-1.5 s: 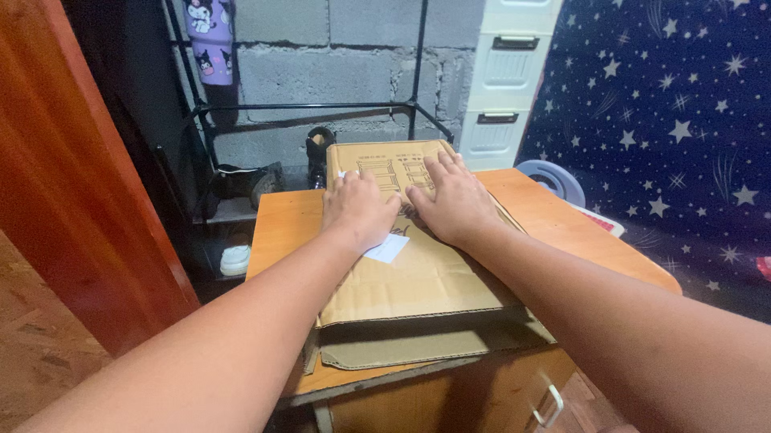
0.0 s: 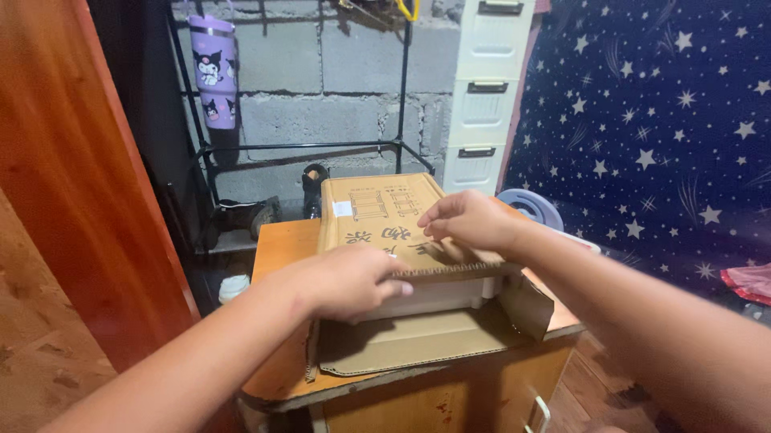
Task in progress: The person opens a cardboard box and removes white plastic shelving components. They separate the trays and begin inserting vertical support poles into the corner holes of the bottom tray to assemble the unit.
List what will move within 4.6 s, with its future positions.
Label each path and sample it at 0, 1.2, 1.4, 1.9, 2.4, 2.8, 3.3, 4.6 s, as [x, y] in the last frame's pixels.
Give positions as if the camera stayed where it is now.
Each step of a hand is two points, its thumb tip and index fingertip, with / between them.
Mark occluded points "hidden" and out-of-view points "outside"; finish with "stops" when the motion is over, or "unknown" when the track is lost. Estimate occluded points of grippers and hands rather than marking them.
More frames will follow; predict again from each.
brown cardboard box: [398, 241] [423, 234] [411, 237] [409, 251] [386, 266] [374, 255] [366, 249] [376, 245]
pair of stacked white perforated trays: [428, 297] [416, 249] [435, 258] hidden hidden hidden hidden hidden
left hand: [405, 294]/[399, 280] [432, 208]/[428, 196] [445, 226]/[436, 222] [418, 205]/[402, 226] [280, 213]/[281, 249] [282, 217]/[293, 235] [258, 207]/[258, 226] [238, 219]/[240, 230]
right hand: [432, 232]/[424, 231] [443, 223]/[446, 232] [450, 234]/[449, 239] [480, 263]/[465, 260] [488, 240]/[466, 246] [477, 229]/[457, 237] [468, 229]/[452, 227] [500, 216]/[487, 218]

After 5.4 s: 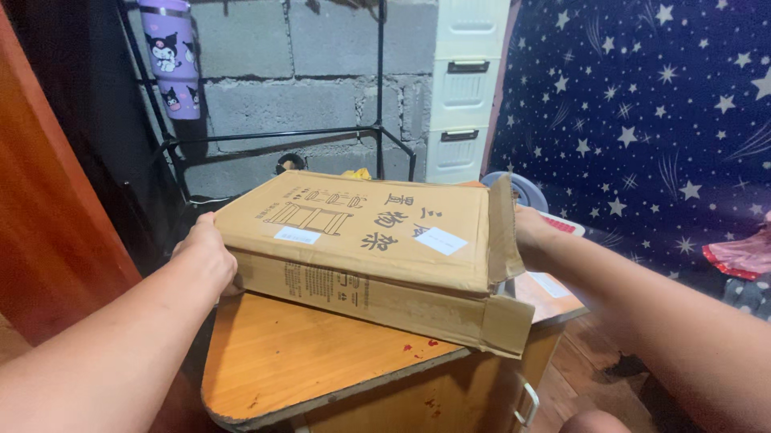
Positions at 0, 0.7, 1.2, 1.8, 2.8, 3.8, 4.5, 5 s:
brown cardboard box: [361, 247] [356, 249] [354, 243] [358, 234] [311, 200] [306, 200] [312, 190] [313, 191]
pair of stacked white perforated trays: hidden [494, 255] [485, 248] [460, 258] [357, 232] [364, 224] [366, 234] [365, 239]
left hand: [205, 209]/[213, 233] [370, 205]/[292, 202] [470, 274]/[442, 262] [412, 269]/[409, 260] [292, 227]/[300, 198] [306, 219]/[294, 220] [303, 218]/[290, 217] [309, 224]/[290, 206]
right hand: [491, 204]/[461, 208] [478, 231]/[476, 235] [480, 235]/[479, 238] [474, 236]/[465, 240] [371, 208]/[374, 207] [328, 243]/[324, 240] [338, 279]/[337, 253] [359, 274]/[366, 251]

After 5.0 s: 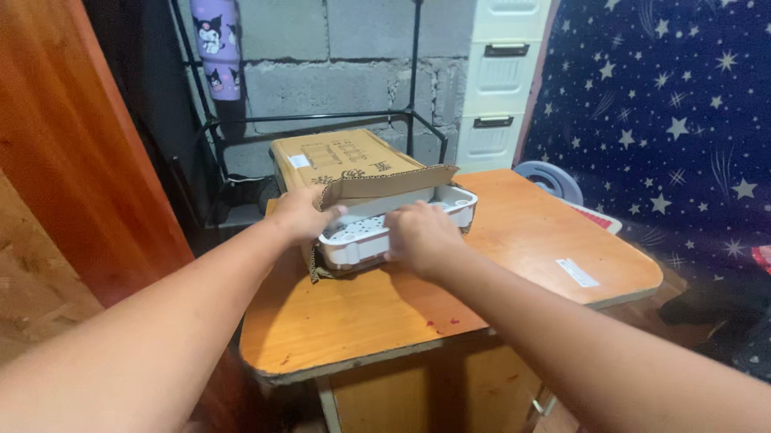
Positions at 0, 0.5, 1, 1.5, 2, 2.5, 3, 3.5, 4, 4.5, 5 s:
brown cardboard box: [347, 178] [330, 168] [339, 164] [324, 167] [321, 169] [305, 166] [302, 166] [301, 160] [292, 156] [329, 171] [343, 181]
pair of stacked white perforated trays: [395, 225] [379, 169] [394, 164] [391, 162] [399, 156] [396, 148] [395, 141] [393, 136] [394, 120] [435, 211] [450, 220]
left hand: [342, 209]/[325, 192] [319, 186]/[287, 193] [349, 208]/[347, 199] [346, 223]/[343, 209] [344, 212]/[342, 199] [329, 204]/[315, 197] [329, 204]/[310, 193] [340, 197]/[328, 189] [323, 186]/[325, 184] [342, 220]/[342, 215] [378, 248]/[383, 234]
right hand: [388, 259]/[396, 237] [380, 173]/[385, 139] [366, 196]/[373, 179] [369, 225]/[377, 187] [391, 187]/[391, 180] [382, 204]/[385, 173] [375, 182]/[382, 158] [378, 189]/[383, 164] [393, 182]/[404, 151] [464, 270]/[471, 245] [519, 177]/[509, 195]

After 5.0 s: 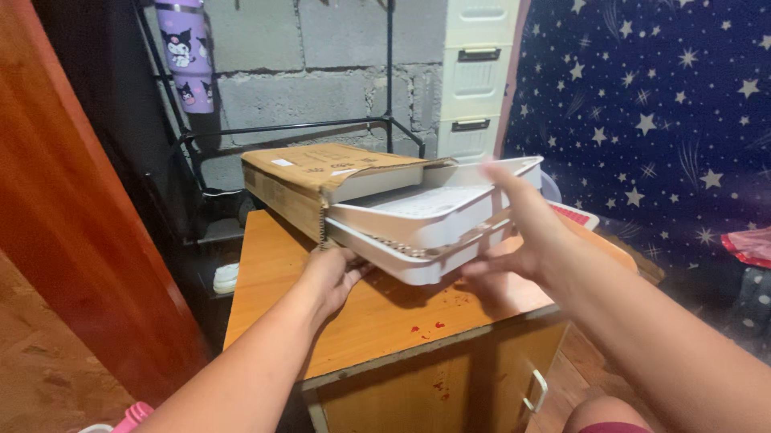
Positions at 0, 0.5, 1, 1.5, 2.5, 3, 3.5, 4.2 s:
brown cardboard box: [319, 183] [320, 192] [327, 195] [322, 188] [317, 212] stops
pair of stacked white perforated trays: [428, 216] [436, 221] [480, 217] [460, 222] [485, 211] [497, 214] [509, 221] [537, 232]
white tray with poles and wheels: [379, 183] [389, 189] [402, 196] [380, 197] hidden hidden hidden [428, 226]
left hand: [358, 248]/[362, 234] [282, 166]/[319, 209] [308, 195]/[267, 198] [285, 191]/[272, 198] [252, 193]/[201, 208] [233, 200]/[192, 209] [236, 208]/[193, 217] [238, 200]/[194, 215]
right hand: [490, 170]/[482, 188] [495, 212]/[500, 198] [548, 221]/[532, 208] [523, 234]/[524, 224] [550, 210]/[536, 202] [569, 215]/[552, 215] [583, 222]/[573, 209] [609, 222]/[616, 221]

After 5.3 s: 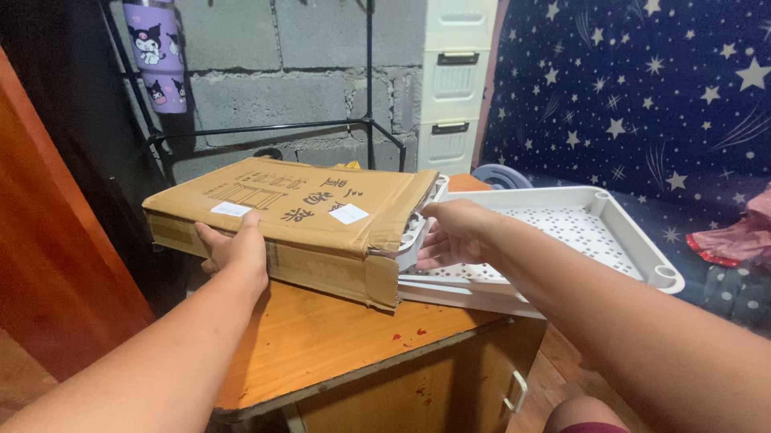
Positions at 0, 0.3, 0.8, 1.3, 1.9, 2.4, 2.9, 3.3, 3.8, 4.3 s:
brown cardboard box: [295, 224] [292, 226] [292, 224] [290, 225] [289, 221] [275, 216] stops
pair of stacked white perforated trays: [548, 250] [548, 250] [548, 250] [548, 250] [584, 284] [581, 276] [572, 283] [546, 305] [547, 310] [556, 318]
white tray with poles and wheels: [414, 229] [423, 226] [456, 219] [483, 226] [474, 228] [474, 228] [468, 221] [498, 230] [505, 235] [525, 239]
left hand: [257, 214]/[192, 223] [254, 216]/[188, 226] [253, 218]/[187, 227] [252, 221]/[186, 228] [281, 216]/[219, 235] [425, 248]/[390, 196] [459, 258]/[456, 263] [526, 268]/[528, 277] [565, 283]/[563, 288] [580, 310]/[586, 280]
right hand: [424, 211]/[431, 234] [438, 205]/[436, 229] [496, 196]/[500, 217] [551, 215]/[562, 220] [635, 203]/[673, 208] [614, 204]/[628, 213] [598, 204]/[581, 236] [607, 188]/[600, 230] [599, 249]/[611, 257] [626, 252]/[629, 246]

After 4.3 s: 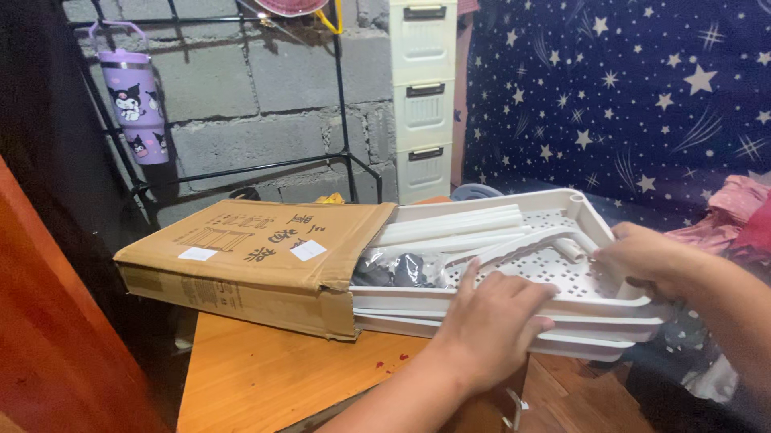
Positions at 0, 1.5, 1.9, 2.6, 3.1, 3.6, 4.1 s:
brown cardboard box: [253, 260] [264, 191] [270, 165] [320, 204] [288, 216] [314, 193] [305, 194]
pair of stacked white perforated trays: [530, 334] [488, 310] [421, 299] [437, 323] stops
white tray with poles and wheels: [494, 259] [491, 246] [429, 246] [449, 252] stops
left hand: [550, 324]/[553, 293] [210, 178]/[203, 181] [166, 162]/[166, 150] [305, 239]/[299, 197] [406, 269]/[384, 226] [212, 253]/[149, 251] [137, 250]/[180, 255]
right hand: [595, 259]/[597, 252] [608, 259]/[614, 265] [530, 252]/[532, 256] [417, 197]/[406, 215] [392, 209]/[392, 213] [461, 147]/[445, 159] [489, 115]/[463, 128]

